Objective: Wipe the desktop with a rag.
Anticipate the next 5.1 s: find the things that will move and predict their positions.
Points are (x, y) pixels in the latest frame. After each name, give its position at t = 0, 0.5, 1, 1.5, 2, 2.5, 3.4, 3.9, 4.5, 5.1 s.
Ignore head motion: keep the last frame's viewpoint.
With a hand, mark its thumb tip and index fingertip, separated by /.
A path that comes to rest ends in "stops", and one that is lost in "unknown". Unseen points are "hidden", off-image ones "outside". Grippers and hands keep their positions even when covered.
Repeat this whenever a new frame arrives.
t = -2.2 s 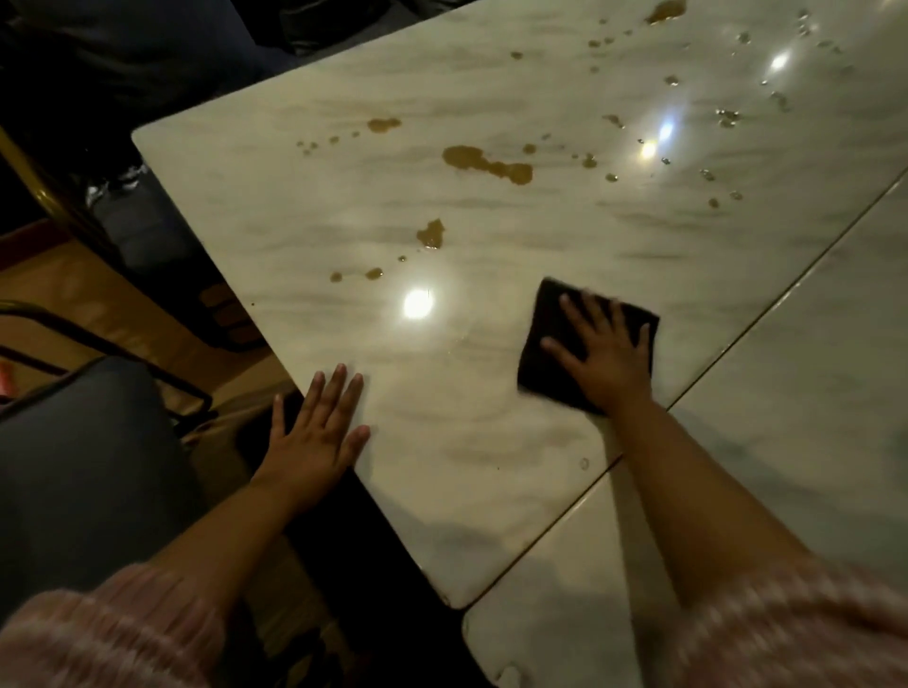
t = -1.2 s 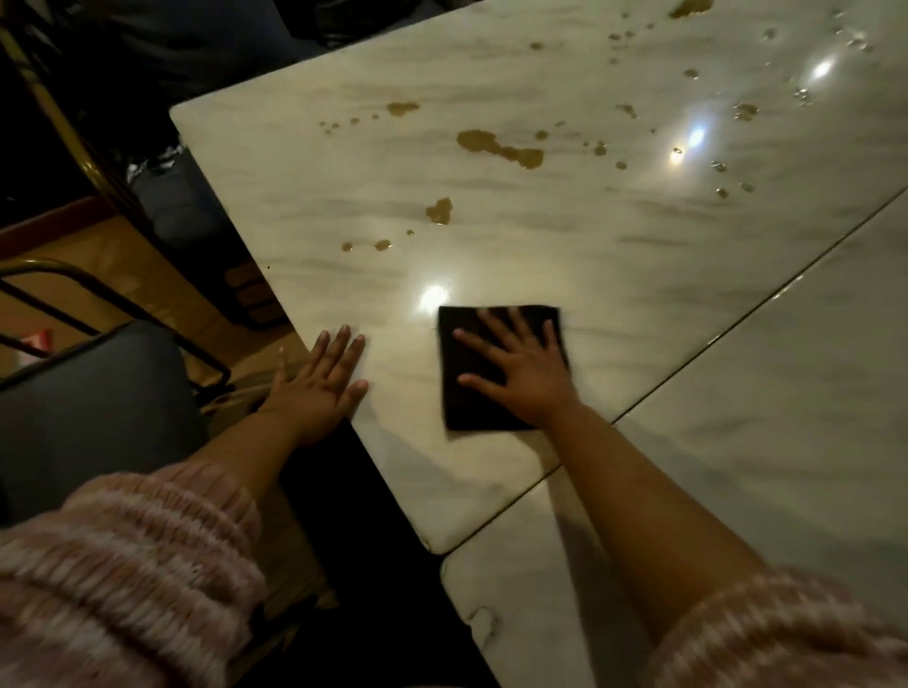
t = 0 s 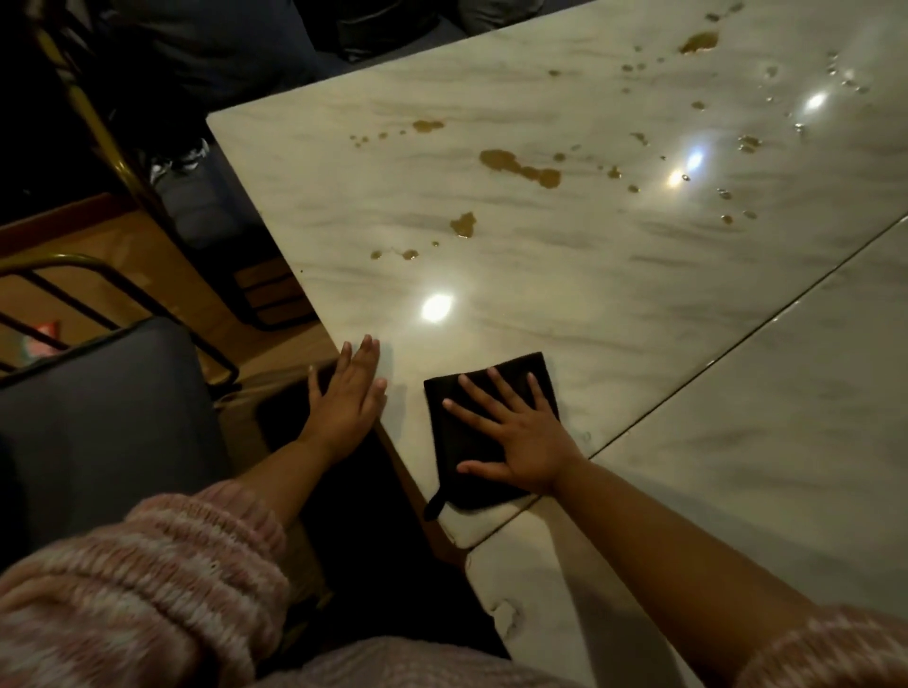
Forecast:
black square rag with a loop: (494, 430) (402, 295) (375, 180) (428, 178) (468, 169) (451, 142) (319, 114) (535, 242) (584, 242) (594, 203)
left hand: (385, 380)/(377, 337) (303, 244)/(303, 213) (286, 177)/(288, 145) (286, 176)/(290, 146) (285, 167)/(289, 145) (257, 146)/(249, 116) (207, 132)/(214, 117) (285, 175)/(309, 152) (394, 184)/(394, 154) (395, 146)/(407, 132)
right hand: (459, 464)/(447, 397) (361, 299)/(383, 252) (341, 177)/(369, 152) (398, 165)/(431, 151) (439, 156)/(474, 145) (423, 138)/(452, 122) (289, 119)/(306, 98) (504, 231)/(545, 225) (551, 230)/(594, 225) (562, 189)/(601, 186)

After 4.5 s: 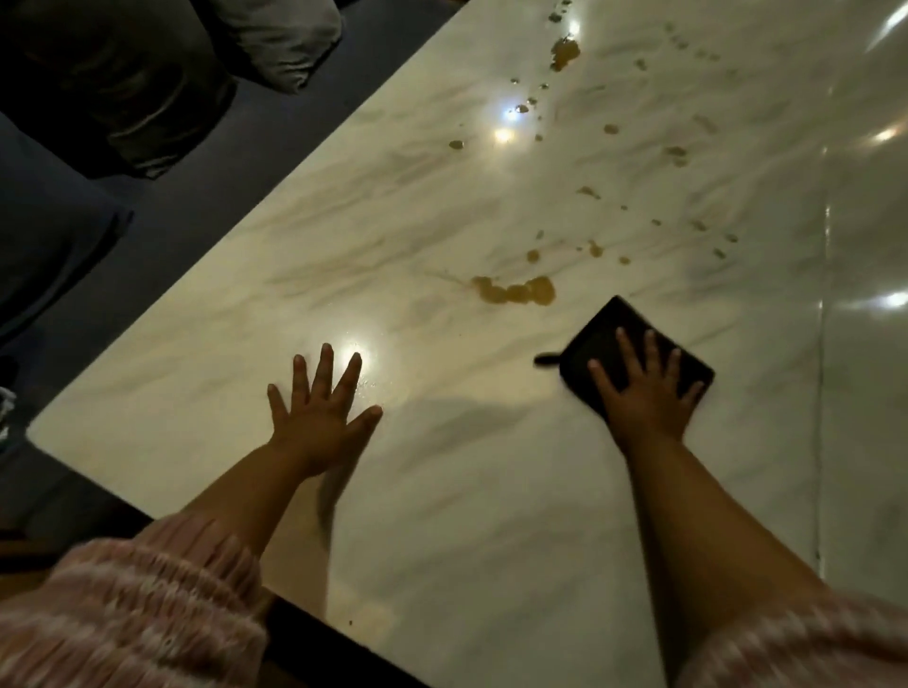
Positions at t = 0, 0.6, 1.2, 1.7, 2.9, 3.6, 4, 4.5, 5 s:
black square rag with a loop: (634, 363) (607, 303) (574, 313) (502, 307) (743, 300) (679, 221) (503, 279) (410, 254) (438, 295)
left hand: (388, 407)/(352, 352) (368, 363)/(354, 317) (353, 279)/(349, 237) (351, 279)/(348, 237) (566, 367)/(553, 319) (558, 364)/(554, 315) (440, 334)/(416, 279) (222, 368)/(208, 320) (231, 375)/(217, 323)
right hand: (592, 365)/(624, 332) (565, 301)/(598, 277) (534, 311)/(572, 288) (470, 314)/(497, 281) (702, 298)/(737, 277) (642, 211)/(672, 198) (476, 298)/(476, 258) (373, 271)/(393, 234) (398, 303)/(428, 269)

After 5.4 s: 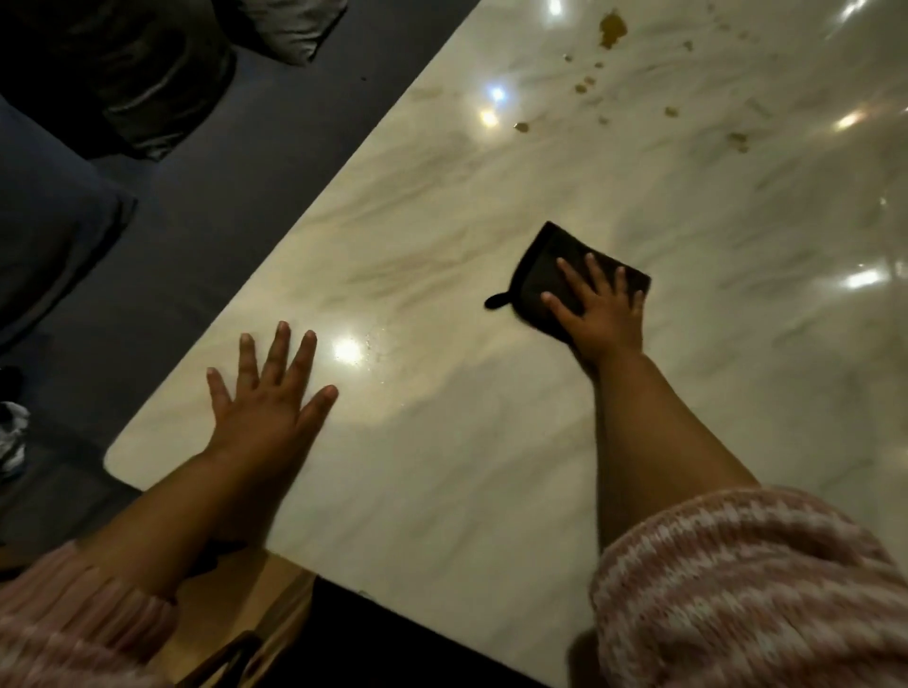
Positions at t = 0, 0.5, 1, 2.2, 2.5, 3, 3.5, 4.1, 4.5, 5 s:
black square rag with a loop: (576, 285) (633, 386) (460, 415) (542, 284) (671, 294) (751, 442) (599, 483) (464, 293) (507, 171) (577, 61)
left hand: (332, 388)/(311, 327) (332, 387)/(309, 332) (295, 404)/(288, 339) (427, 219)/(457, 200) (526, 216)/(555, 190) (550, 244)/(582, 218) (513, 250)/(556, 231) (478, 163)/(536, 196) (516, 99)/(558, 108) outside
right hand: (545, 300)/(563, 260) (594, 396)/(620, 356) (415, 439)/(433, 376) (512, 278)/(548, 251) (640, 278)/(682, 264) (719, 403)/(778, 424) (575, 437)/(635, 469) (456, 257)/(502, 302) (491, 143)/(539, 172) (565, 33)/(600, 65)

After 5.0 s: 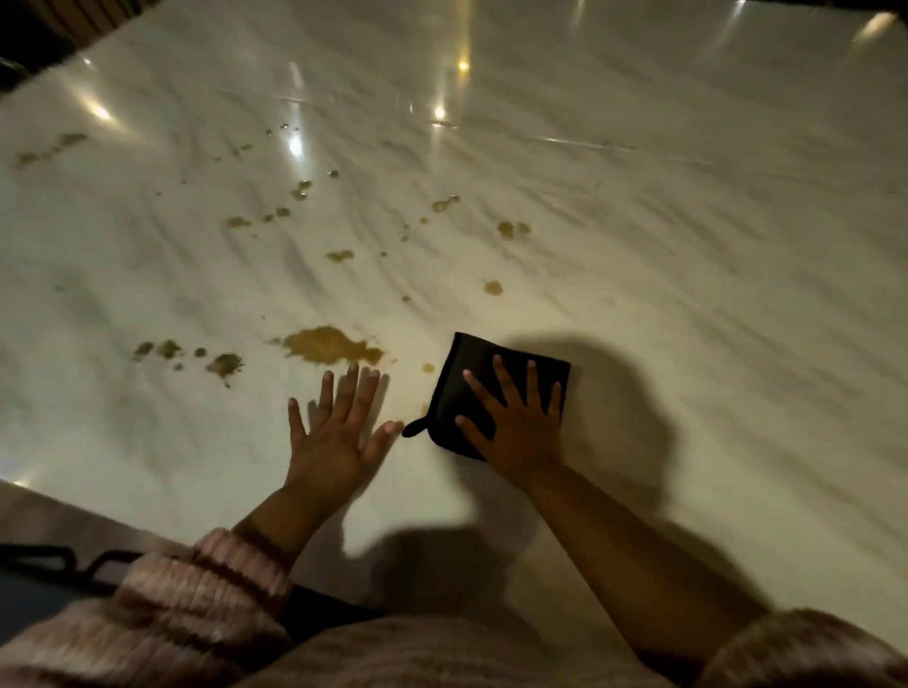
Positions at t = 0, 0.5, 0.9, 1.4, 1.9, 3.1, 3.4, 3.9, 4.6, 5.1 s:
black square rag with a loop: (497, 400) (532, 369) (536, 373) (471, 348) (398, 312) (246, 349) (194, 308) (171, 327) (202, 402) (505, 384)
left hand: (392, 423)/(369, 364) (362, 437)/(351, 389) (356, 436)/(341, 388) (275, 443)/(242, 402) (196, 427)/(164, 400) (119, 420)/(98, 398) (89, 430)/(78, 406) (57, 435)/(42, 413) (59, 443)/(45, 416) (261, 440)/(251, 395)
right hand: (464, 418)/(471, 367) (493, 382)/(513, 341) (509, 389)/(519, 343) (443, 367)/(448, 322) (364, 334)/(382, 292) (228, 379)/(224, 338) (164, 338)/(169, 300) (145, 357)/(144, 320) (200, 435)/(180, 397) (469, 392)/(498, 360)

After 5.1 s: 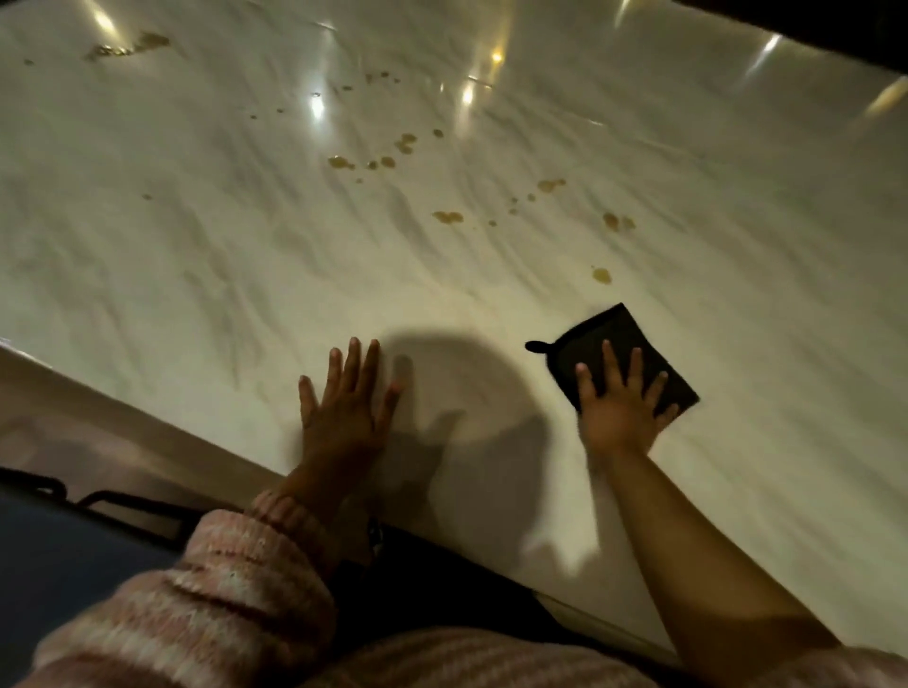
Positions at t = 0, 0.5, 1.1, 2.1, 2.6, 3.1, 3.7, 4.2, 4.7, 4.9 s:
black square rag with a loop: (620, 369) (417, 393) (721, 441) (536, 445) (509, 276) (646, 288) (615, 220) (620, 209) (577, 199) (510, 198)
left hand: (393, 386)/(372, 339) (316, 386)/(286, 343) (530, 431)/(510, 371) (406, 371)/(383, 323) (384, 282)/(361, 245) (405, 242)/(394, 203) (406, 242)/(395, 207) (402, 237)/(387, 207) (402, 236)/(386, 205) (391, 237)/(367, 206)
right hand: (583, 371)/(611, 344) (402, 421)/(385, 380) (683, 444)/(702, 410) (471, 451)/(480, 392) (462, 256)/(490, 228) (613, 259)/(650, 250) (584, 198)/(609, 186) (592, 191)/(615, 178) (547, 192)/(556, 172) (477, 196)/(481, 171)

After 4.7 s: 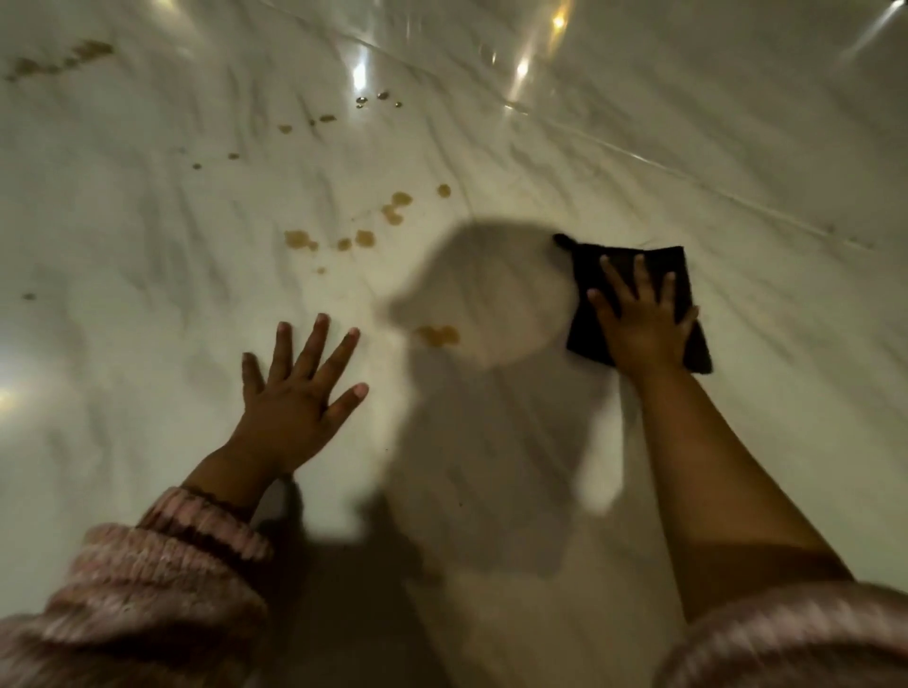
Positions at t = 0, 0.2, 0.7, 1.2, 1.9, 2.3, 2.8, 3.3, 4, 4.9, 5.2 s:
black square rag with a loop: (636, 306) (536, 304) (485, 351) (576, 396) (299, 540) (318, 281) (382, 308) (397, 269) (432, 158) (261, 152) (258, 134)
left hand: (360, 388)/(349, 324) (342, 393)/(318, 332) (197, 541)/(169, 466) (200, 547)/(165, 476) (85, 492)/(75, 426) (13, 309)/(11, 249) (115, 257)/(130, 205) (176, 220)/(173, 171) (172, 213)/(174, 169) (46, 183)/(40, 131) outside/(3, 183)
right hand: (591, 293)/(608, 260) (487, 301)/(498, 260) (425, 354)/(431, 309) (525, 398)/(527, 351) (210, 555)/(267, 488) (260, 257)/(311, 225) (349, 288)/(385, 258) (358, 260)/(390, 233) (397, 132)/(426, 116) (224, 159)/(234, 131) (216, 131)/(230, 104)

